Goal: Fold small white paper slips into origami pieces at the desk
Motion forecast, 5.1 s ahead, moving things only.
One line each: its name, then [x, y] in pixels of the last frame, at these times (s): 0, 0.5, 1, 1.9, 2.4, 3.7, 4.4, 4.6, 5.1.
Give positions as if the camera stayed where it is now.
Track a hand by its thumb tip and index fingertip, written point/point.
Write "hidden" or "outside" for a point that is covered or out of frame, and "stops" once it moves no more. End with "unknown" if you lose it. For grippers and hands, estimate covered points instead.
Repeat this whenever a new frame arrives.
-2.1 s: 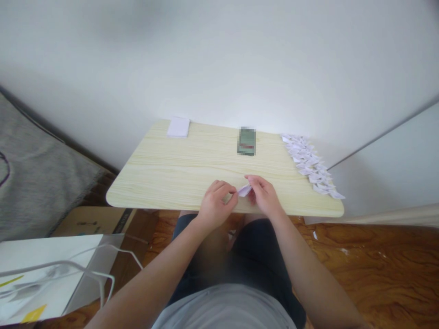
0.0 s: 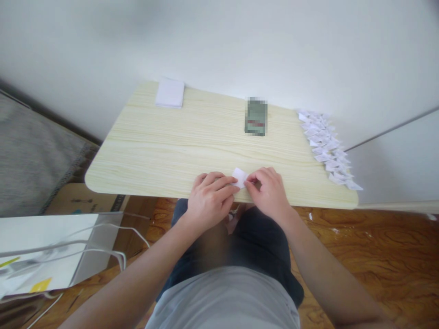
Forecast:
small folded white paper slip: [240, 177] [240, 177] [241, 178] [241, 184] [242, 187] [242, 187] [243, 185] stops
left hand: [231, 193]/[239, 193] [234, 195]/[244, 190] [235, 195]/[243, 191] [243, 209]/[249, 198] [233, 200]/[243, 195] [232, 201]/[238, 199] [238, 190]/[234, 192] stops
right hand: [247, 182]/[248, 184] [247, 182]/[249, 184] [249, 183]/[249, 180] [251, 183]/[252, 184] [250, 189]/[248, 185] [244, 195]/[245, 191] stops

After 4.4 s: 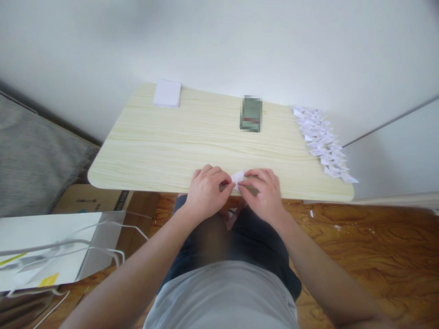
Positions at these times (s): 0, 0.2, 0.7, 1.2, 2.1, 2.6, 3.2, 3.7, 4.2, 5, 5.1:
small folded white paper slip: [237, 179] [237, 179] [237, 178] [236, 180] [234, 188] [236, 189] [236, 188] [237, 188] [236, 188] [235, 198] [236, 198]
left hand: [233, 184]/[229, 186] [232, 183]/[229, 186] [232, 184]/[228, 185] [226, 183]/[229, 184] [229, 195]/[234, 191] [230, 195]/[233, 193] [231, 191]/[232, 192] [230, 187]/[231, 189] [225, 191]/[234, 191] [229, 195]/[228, 194] [228, 195]/[228, 193]
right hand: [242, 186]/[240, 186] [240, 186]/[240, 186] [239, 187]/[240, 185] [241, 187]/[240, 184] [243, 188]/[237, 185] [241, 196]/[238, 188] [242, 191]/[238, 187] [242, 187]/[239, 187] [248, 194]/[237, 190] [243, 195]/[241, 194] [243, 196]/[242, 194]

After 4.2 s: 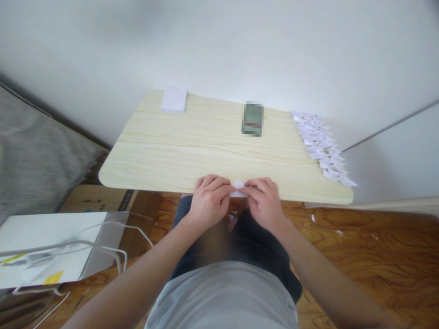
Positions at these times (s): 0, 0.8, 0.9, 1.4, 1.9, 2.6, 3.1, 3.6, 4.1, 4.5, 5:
small folded white paper slip: [238, 189] [237, 197] [238, 198] [238, 199] [241, 196] [241, 193] [240, 180] [278, 20] outside outside outside
left hand: [227, 192]/[236, 192] [231, 195]/[230, 194] [231, 195]/[230, 193] [226, 196]/[228, 194] [232, 196]/[231, 186] [237, 194]/[235, 194] [233, 178]/[231, 182] outside/[250, 6] outside outside outside
right hand: [249, 195]/[238, 191] [244, 195]/[243, 194] [245, 195]/[244, 194] [252, 200]/[246, 198] [255, 196]/[246, 199] [246, 192]/[244, 193] [251, 177]/[247, 180] [311, 24]/[286, 46] outside outside [276, 19]/outside

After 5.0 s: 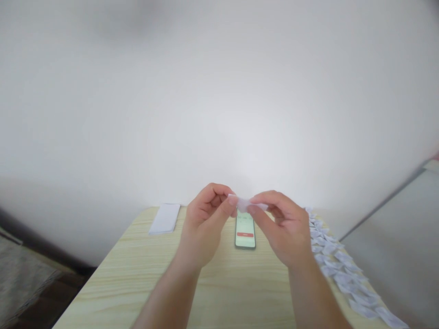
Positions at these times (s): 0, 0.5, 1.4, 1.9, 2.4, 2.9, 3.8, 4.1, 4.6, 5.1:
small folded white paper slip: [244, 204] [247, 200] [250, 205] [250, 208] [248, 211] [243, 208] [248, 211] [247, 206] stops
left hand: [236, 198]/[234, 199] [238, 201]/[236, 201] [243, 207]/[245, 207] [243, 206]/[245, 206] [244, 207]/[245, 210] [242, 205]/[240, 204] [242, 208]/[244, 200] [242, 203]/[242, 197] [243, 202]/[243, 199] [244, 205]/[242, 207]
right hand: [253, 209]/[252, 204] [258, 206]/[256, 204] [252, 208]/[254, 204] [249, 212]/[255, 212] [246, 215]/[257, 223] [246, 215]/[240, 214] [255, 231]/[243, 215] [248, 235]/[238, 205] [252, 211]/[249, 212] [252, 210]/[253, 215]

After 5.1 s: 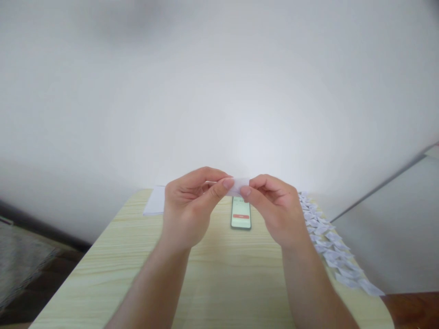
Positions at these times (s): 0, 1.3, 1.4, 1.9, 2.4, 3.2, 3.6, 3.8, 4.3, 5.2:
left hand: [235, 182]/[233, 185] [233, 198]/[240, 199] [233, 196]/[238, 198] [234, 205]/[239, 208] [232, 203]/[237, 209] [229, 189]/[230, 172] [231, 189]/[233, 181] [230, 187]/[232, 180] [233, 187]/[234, 185] [235, 185]/[235, 182]
right hand: [244, 189]/[245, 195] [246, 188]/[248, 194] [242, 193]/[248, 191] [242, 196]/[247, 204] [241, 197]/[246, 194] [268, 193]/[280, 203] [249, 220]/[264, 232] [244, 205]/[249, 199] [243, 194]/[238, 195] [246, 183]/[252, 181]

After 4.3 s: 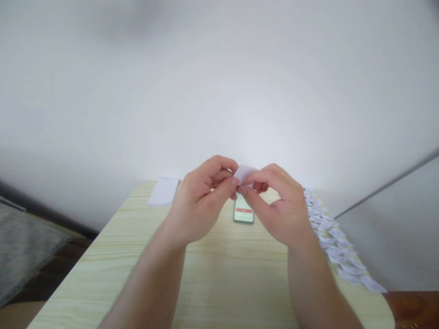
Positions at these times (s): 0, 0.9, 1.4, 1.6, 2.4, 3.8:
small folded white paper slip: [245, 175] [246, 171] [248, 172] [248, 173] [247, 184] [247, 183]
left hand: [238, 180]/[239, 177] [240, 178]/[240, 174] [240, 179]/[239, 176] [239, 178]/[239, 177] [243, 186]/[240, 175] [244, 183]/[243, 187]
right hand: [248, 187]/[243, 188] [252, 176]/[258, 175] [251, 181]/[255, 189] [252, 182]/[255, 188] [259, 188]/[260, 184] [252, 188]/[257, 174]

